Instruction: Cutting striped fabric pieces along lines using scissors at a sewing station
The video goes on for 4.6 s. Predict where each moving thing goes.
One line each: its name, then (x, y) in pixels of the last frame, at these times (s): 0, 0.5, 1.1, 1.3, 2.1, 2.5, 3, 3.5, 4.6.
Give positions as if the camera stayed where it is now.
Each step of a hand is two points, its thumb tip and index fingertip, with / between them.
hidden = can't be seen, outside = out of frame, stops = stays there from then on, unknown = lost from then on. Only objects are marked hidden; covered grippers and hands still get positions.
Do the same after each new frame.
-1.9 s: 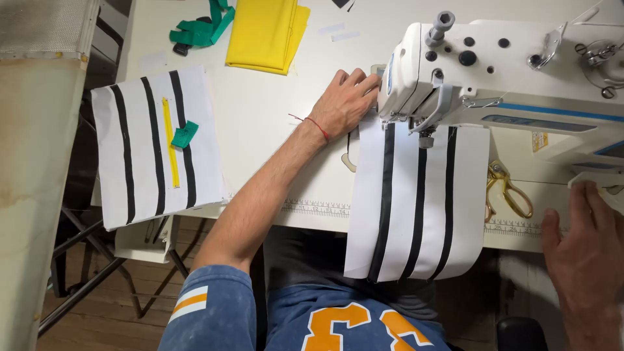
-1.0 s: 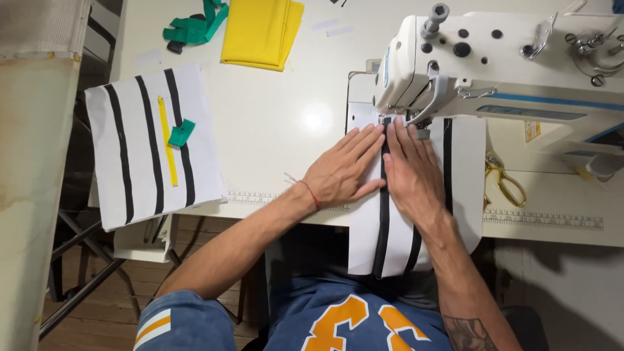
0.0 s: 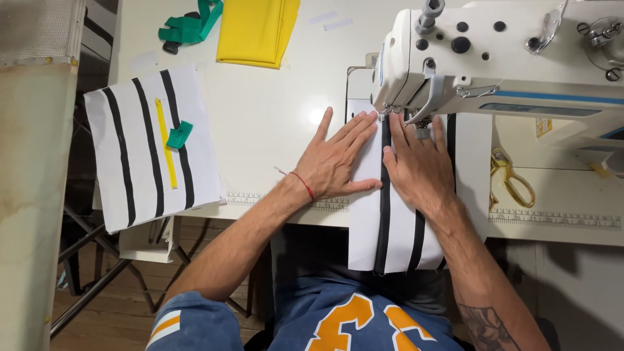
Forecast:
white fabric panel with three black stripes: (419, 189) (420, 179) (416, 178) (418, 179) (418, 178) (416, 179) (413, 177) (416, 174) (422, 133)
left hand: (382, 184)/(377, 124) (382, 169)/(376, 111) (374, 212)/(380, 160) (370, 219)/(385, 181) (355, 232)/(379, 228) (355, 241)/(372, 238) (374, 190)/(382, 163) (366, 201)/(376, 183) (368, 161)/(386, 137)
right hand: (386, 149)/(393, 116) (384, 131)/(391, 108) (383, 181)/(387, 146) (386, 184)/(387, 147) (389, 255)/(378, 221) (387, 223)/(382, 195) (371, 238)/(364, 205) (376, 235)/(368, 202) (387, 193)/(374, 157)

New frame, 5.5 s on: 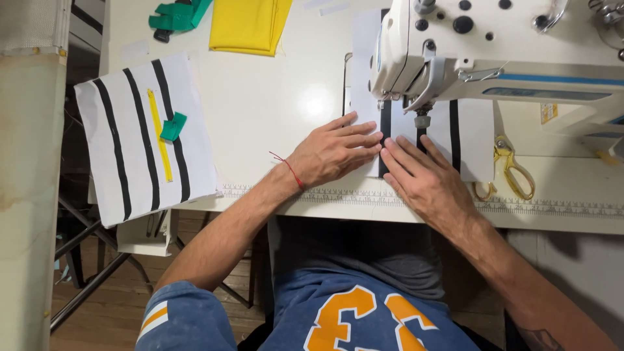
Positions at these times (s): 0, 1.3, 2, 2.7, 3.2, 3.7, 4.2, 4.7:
white fabric panel with three black stripes: (422, 99) (423, 63) (421, 39) (401, 22) (414, 6) (416, 5) (307, 48) (265, 111)
gold-handled scissors: (505, 155) (505, 155) (505, 155) (505, 155) (500, 157) (509, 196) (420, 250) (367, 195)
left hand: (368, 161)/(382, 150) (343, 143)/(377, 136) (343, 117)/(375, 109) (348, 100)/(366, 97) (388, 17)/outside (388, 23)/outside (286, 45)/(273, 15) (222, 127)/(211, 108)
right hand: (385, 175)/(381, 152) (394, 165)/(391, 133) (434, 157)/(445, 129) (515, 185)/(524, 169) (507, 197)/(515, 178) (517, 228)/(533, 213) (442, 271)/(419, 254) (382, 201)/(367, 231)

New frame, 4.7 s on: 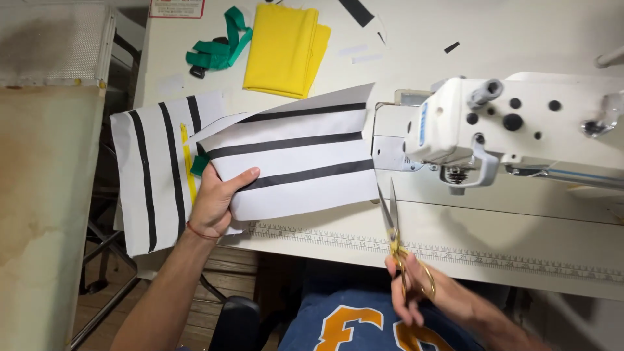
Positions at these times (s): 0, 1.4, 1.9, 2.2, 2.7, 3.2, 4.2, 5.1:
white fabric panel with three black stripes: (297, 154) (294, 268) (327, 254) (360, 242) (350, 297) (292, 247) (266, 199) (315, 223)
striped fabric panel with yellow zipper and green tab: (171, 172) (171, 172) (171, 172) (178, 187) (249, 244) stops
gold-handled scissors: (397, 249) (503, 212) hidden hidden hidden (454, 248) stops
left hand: (257, 171)/(245, 148) (260, 304)/(252, 264) (183, 330)/(193, 260) (214, 254)/(215, 244) (260, 297)/(287, 252) (199, 254)/(196, 235) (172, 179)/(164, 151) (222, 254)/(220, 222)
right hand: (411, 257)/(392, 282) (504, 237)/(510, 203) (360, 252)/(365, 239) (383, 239)/(388, 214) (399, 274)/(390, 237) (378, 230)/(389, 202) (334, 201)/(364, 154) (395, 214)/(405, 178)

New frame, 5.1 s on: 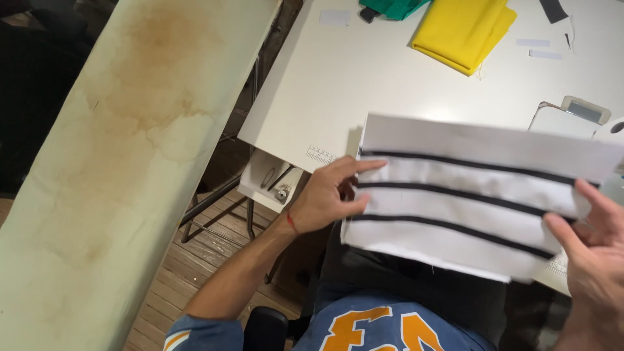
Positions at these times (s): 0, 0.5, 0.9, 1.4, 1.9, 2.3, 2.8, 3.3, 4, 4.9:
white fabric panel with three black stripes: (473, 197) (458, 177) (468, 136) (504, 148) (520, 175) (513, 177) (472, 177) (508, 231) (504, 250) (506, 247)
left hand: (368, 195)/(381, 164) (372, 160)/(385, 121) (372, 111)/(387, 78) (378, 135)/(394, 93) (395, 170)/(416, 127) (386, 177)/(402, 137) (353, 182)/(360, 148) (387, 243)/(412, 229) (416, 264)/(415, 249) (391, 179)/(392, 173)
right hand: (551, 216)/(580, 185) (526, 187)/(548, 159) (535, 160)/(561, 134) (586, 179)/(623, 164) outside (617, 214)/outside (549, 204)/(577, 184) (582, 239)/(594, 236) (586, 263)/(603, 264) (599, 268)/outside

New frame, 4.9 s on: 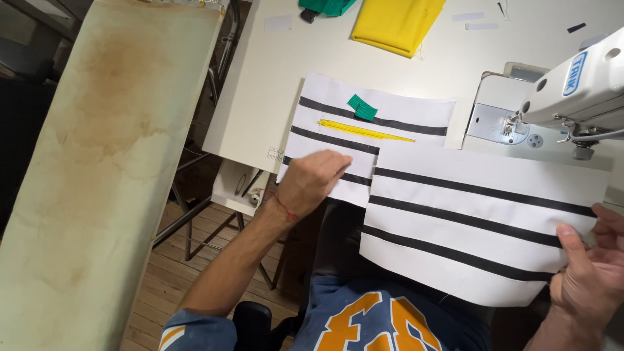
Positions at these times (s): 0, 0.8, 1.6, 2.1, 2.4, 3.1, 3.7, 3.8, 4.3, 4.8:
white fabric panel with three black stripes: (480, 219) (450, 178) (449, 179) (452, 177) (448, 177) (452, 178) (442, 191) (398, 173) (340, 165) (354, 169)
gold-handled scissors: hidden (591, 214) (482, 284) (373, 167) (392, 205) (606, 243) (560, 275) (558, 269) (464, 158) (466, 134)
left hand: (347, 167)/(348, 162) (367, 133)/(364, 136) (365, 133)/(364, 131) (368, 134)/(369, 132) (324, 139)/(327, 137) (382, 177)/(378, 150) (375, 189)/(386, 157) (331, 176)/(340, 141) (281, 152)/(275, 127) (285, 139)/(284, 124)
right hand: (560, 225)/(599, 212) (611, 252)/(608, 229) (470, 291)/(450, 312) (381, 183)/(361, 196) (395, 234)/(388, 236) (582, 256)/(571, 262) (538, 302)/(535, 288) (534, 297)/(533, 280) (422, 170)/(456, 168) (429, 152)/(455, 147)

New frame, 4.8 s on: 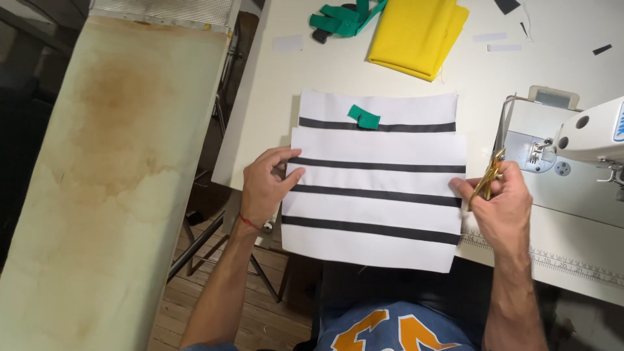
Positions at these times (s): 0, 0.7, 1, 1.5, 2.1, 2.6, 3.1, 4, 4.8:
white fabric panel with three black stripes: (374, 197) (376, 199) (382, 198) (393, 199) (394, 204) (357, 221) (396, 264) (505, 216) (582, 232)
gold-handled scissors: (495, 164) (496, 137) (507, 150) (536, 152) (541, 177) (472, 261) (609, 296) outside outside
left hand: (303, 170)/(301, 153) (301, 159)/(297, 150) (305, 157)/(303, 148) (303, 154)/(303, 141) (324, 250)/(299, 209) (313, 230)/(296, 207) (404, 275)/(410, 269) (621, 195)/outside outside
right hand: (454, 181)/(483, 176) (453, 163)/(487, 150) (464, 163)/(495, 155) (488, 160)/(516, 162) (482, 190)/(518, 191) (452, 290)/(465, 281) (496, 287)/(535, 253) (617, 320)/(622, 327) outside

